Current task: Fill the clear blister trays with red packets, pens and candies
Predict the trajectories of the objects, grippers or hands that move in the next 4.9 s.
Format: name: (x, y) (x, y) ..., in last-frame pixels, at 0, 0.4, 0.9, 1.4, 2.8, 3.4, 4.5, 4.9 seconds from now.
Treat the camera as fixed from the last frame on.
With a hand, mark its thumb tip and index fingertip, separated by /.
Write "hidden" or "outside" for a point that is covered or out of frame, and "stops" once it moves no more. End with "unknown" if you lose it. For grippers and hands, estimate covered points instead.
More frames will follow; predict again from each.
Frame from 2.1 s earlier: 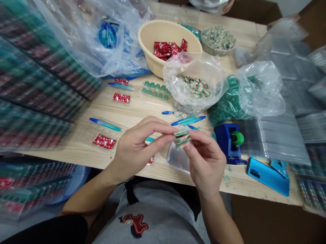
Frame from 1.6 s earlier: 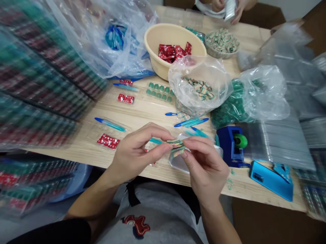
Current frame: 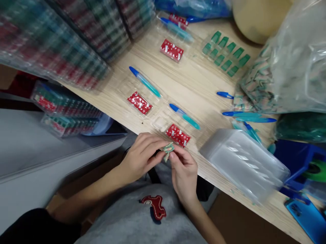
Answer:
small stack of striped candies: (168, 149) (160, 124) (162, 124) (163, 127) (160, 126) stops
left hand: (165, 151)/(174, 146) (157, 126)/(156, 121) (158, 123)/(160, 119) (159, 125)/(161, 123) (185, 115)/(191, 109) outside outside outside
right hand: (168, 152)/(170, 145) (177, 147)/(179, 144) (180, 148)/(183, 144) (194, 161)/(191, 159) outside outside outside outside

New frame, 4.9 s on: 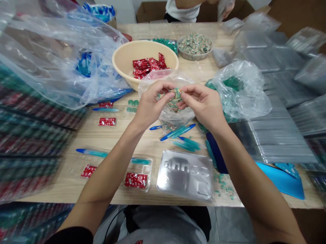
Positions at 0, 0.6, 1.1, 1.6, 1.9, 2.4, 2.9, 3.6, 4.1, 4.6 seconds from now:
small stack of striped candies: (177, 94) (175, 94) (161, 95) (150, 104) (158, 108) (150, 132) (113, 154) (65, 170) (75, 165) (73, 165)
left hand: (175, 93)/(176, 89) (174, 97)/(173, 96) (158, 99)/(160, 94) (146, 110)/(147, 104) (151, 112)/(152, 108) (145, 133)/(145, 128) (104, 158)/(103, 156) (55, 173)/(61, 170) (66, 166)/(74, 164) (63, 166)/(71, 162)
right hand: (175, 92)/(177, 94) (175, 90)/(177, 90) (168, 98)/(170, 103) (175, 105)/(170, 109) (164, 98)/(161, 99) (154, 131)/(147, 130) (114, 152)/(108, 155) (110, 191)/(107, 179) (117, 194)/(114, 184) (119, 195)/(117, 186)

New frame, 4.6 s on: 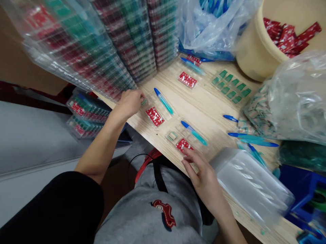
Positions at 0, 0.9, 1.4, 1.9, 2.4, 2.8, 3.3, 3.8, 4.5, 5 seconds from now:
clear blister insert with five green pieces: (226, 91) (226, 91) (226, 91) (226, 91) (229, 92) (226, 93) (190, 132) (187, 141) (193, 141) (193, 141)
clear blister insert with five green pieces: (235, 83) (235, 83) (235, 83) (235, 83) (235, 83) (235, 83) (235, 83) (235, 83) (225, 96) (241, 91)
left hand: (141, 100)/(144, 100) (142, 102)/(146, 102) (110, 143)/(124, 140) (64, 87)/(79, 53) (219, 100)/(226, 97) (219, 96)/(218, 101) (192, 143)/(178, 140) (173, 140)/(167, 144) (216, 107)/(218, 108) (221, 89)/(217, 88)
right hand: (184, 160)/(181, 150) (184, 164)/(180, 152) (98, 154)/(103, 136) (116, 160)/(122, 144) (185, 186)/(179, 173) (192, 189)/(185, 177) (195, 172)/(204, 156) (195, 175)/(193, 163) (183, 165)/(185, 154) (186, 169)/(187, 157)

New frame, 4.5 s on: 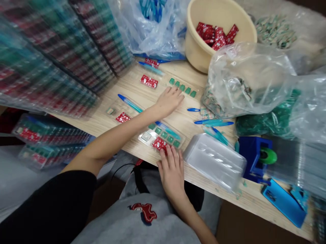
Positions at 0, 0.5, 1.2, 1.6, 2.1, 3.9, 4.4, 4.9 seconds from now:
clear blister insert with five green pieces: (182, 89) (185, 82) (122, 108) (112, 103) (122, 112) (163, 135) stops
left hand: (177, 100)/(180, 101) (168, 83)/(165, 83) (115, 115)/(98, 103) (99, 102)/(93, 95) (119, 130)/(124, 124) (112, 121)/(122, 131) unknown
right hand: (160, 161)/(160, 149) (163, 164)/(162, 151) (161, 162)/(159, 148) (162, 162)/(159, 148) (162, 163)/(160, 148) (110, 185)/(120, 151) (35, 153)/(38, 127) (151, 159)/(167, 142)

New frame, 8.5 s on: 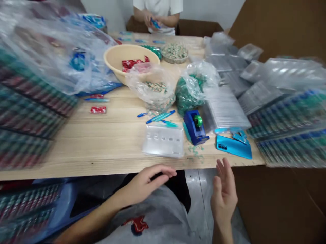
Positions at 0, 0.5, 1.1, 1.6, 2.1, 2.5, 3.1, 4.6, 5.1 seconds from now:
handful of green wrapped pieces: hidden hidden hidden hidden hidden (202, 52) (180, 127) (175, 141) (168, 145)
small clear packet of green pieces: hidden hidden hidden hidden hidden hidden hidden (148, 127) (154, 132)
left hand: (172, 174)/(179, 173) (142, 113)/(150, 117) (202, 83)/(204, 86) unknown
right hand: (215, 176)/(227, 160) (200, 150)/(207, 138) (196, 144)/(194, 132) (205, 151)/(203, 143) (207, 153)/(205, 145) (212, 141)/(208, 136) (185, 118)/(179, 117) (171, 136)/(168, 137) (159, 142)/(152, 133)

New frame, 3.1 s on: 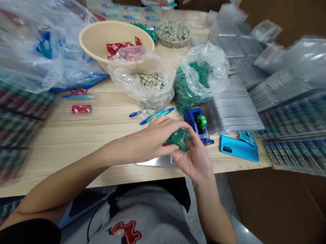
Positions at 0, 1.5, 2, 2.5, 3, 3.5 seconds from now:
handful of green wrapped pieces: (179, 139) (173, 160) (163, 170) (167, 161) (172, 163) (169, 176)
small clear packet of green pieces: hidden (135, 144) (144, 151) (138, 149) (155, 156) (146, 152)
left hand: (176, 146)/(190, 132) (134, 144)/(137, 140) (142, 148)/(149, 146) (136, 147)/(145, 144) (150, 155)/(156, 152) (142, 150)/(151, 145)
right hand: (185, 124)/(178, 126) (168, 152)/(164, 154) (152, 161)/(140, 154) (158, 157)/(150, 142) (164, 152)/(156, 146) (163, 169)/(151, 155)

